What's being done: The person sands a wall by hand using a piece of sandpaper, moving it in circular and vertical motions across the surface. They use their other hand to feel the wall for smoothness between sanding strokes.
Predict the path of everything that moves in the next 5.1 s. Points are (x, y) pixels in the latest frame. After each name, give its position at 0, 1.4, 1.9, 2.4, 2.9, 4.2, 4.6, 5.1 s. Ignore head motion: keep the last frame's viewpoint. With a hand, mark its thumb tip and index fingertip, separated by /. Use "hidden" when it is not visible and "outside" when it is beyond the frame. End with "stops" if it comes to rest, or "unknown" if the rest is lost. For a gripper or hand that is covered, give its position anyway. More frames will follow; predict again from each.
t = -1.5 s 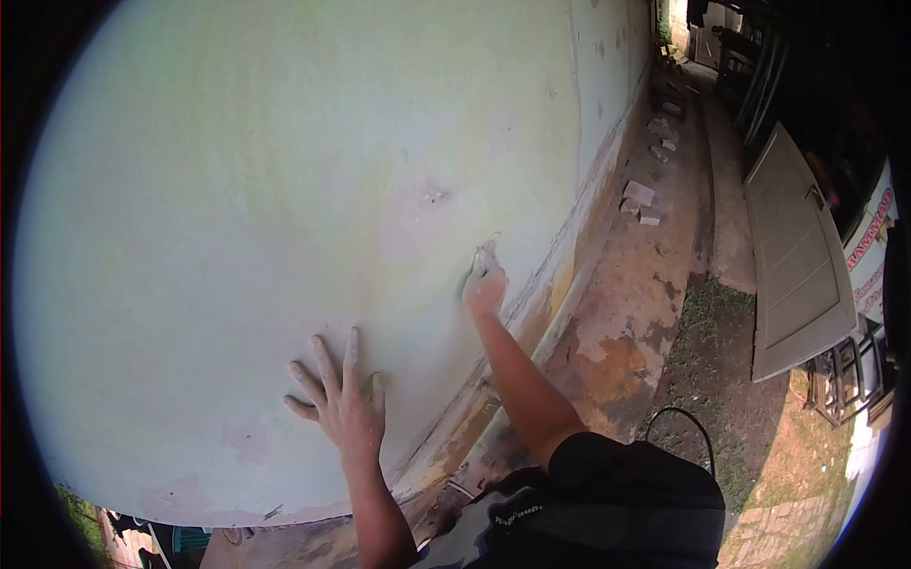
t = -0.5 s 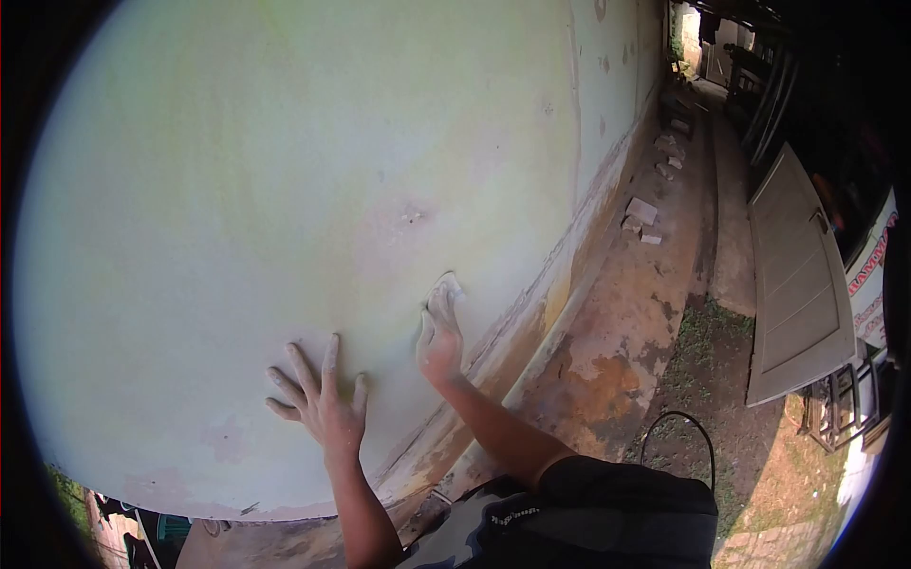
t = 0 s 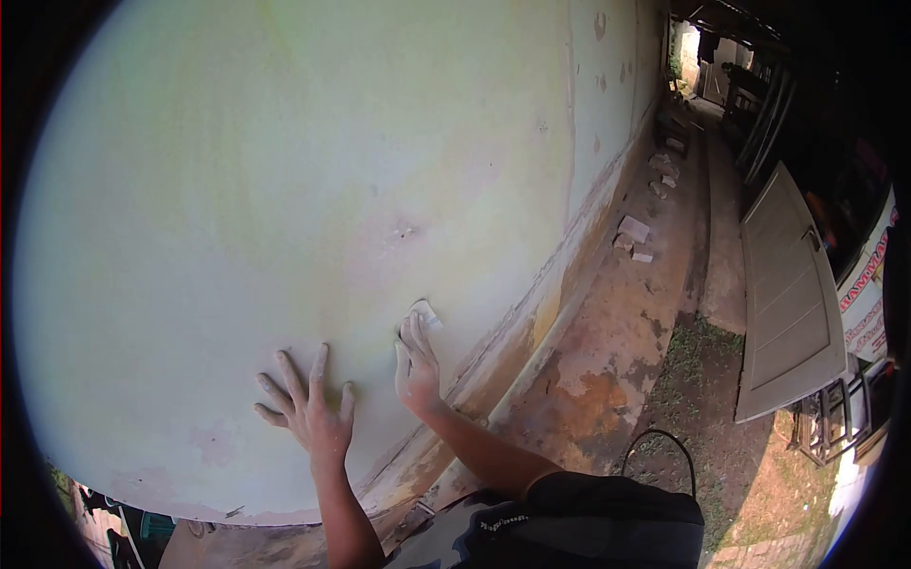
piece of dusty sandpaper: (421, 316) (475, 254) (439, 289) (399, 326) (388, 338) (417, 289) (445, 260) (476, 233)
right hand: (405, 336)/(407, 316) (470, 254)/(474, 241) (427, 308)/(431, 291) (384, 351)/(387, 329) (363, 373)/(374, 340) (390, 307)/(420, 277) (420, 264)/(452, 245) (461, 227)/(483, 216)

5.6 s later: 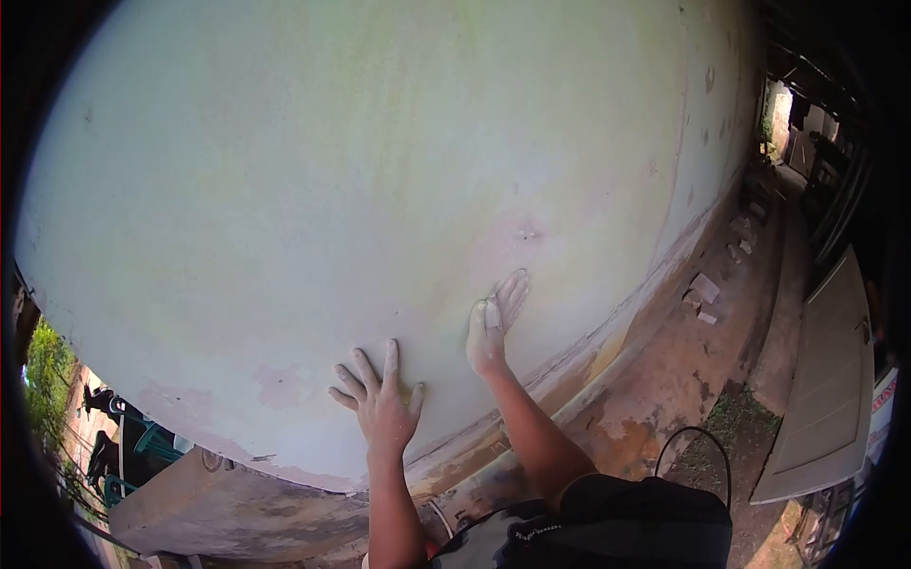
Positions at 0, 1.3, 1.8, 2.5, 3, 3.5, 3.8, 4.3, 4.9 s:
piece of dusty sandpaper: (512, 287) (465, 295) (460, 308) (447, 294) (440, 295) (395, 234) (434, 295) (459, 300) (385, 362)
left hand: (416, 388)/(380, 343) (397, 385)/(358, 337) (402, 386)/(356, 339) (372, 382)/(300, 335) (372, 389)/(305, 346) (361, 388)/(270, 360) (358, 392)/(265, 370) (357, 396)/(263, 374) (313, 416)/(231, 403)
right hand: (480, 300)/(514, 273) (418, 326)/(441, 281) (422, 332)/(438, 288) (403, 329)/(415, 284) (403, 336)/(400, 294) (363, 293)/(350, 240) (396, 331)/(400, 288) (426, 336)/(422, 297) (372, 400)/(347, 378)

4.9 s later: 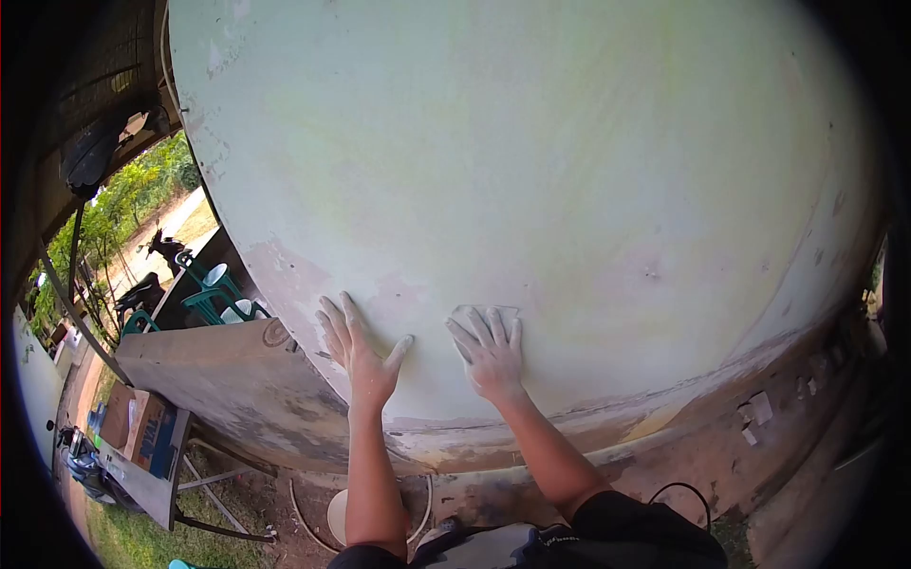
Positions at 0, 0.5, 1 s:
piece of dusty sandpaper: (487, 324) (457, 274) (433, 245)
left hand: (406, 339)/(341, 293) (392, 338)/(324, 288) (391, 335)/(326, 279)
right hand: (458, 351)/(448, 322) (418, 303)/(424, 265) (380, 269)/(392, 225)

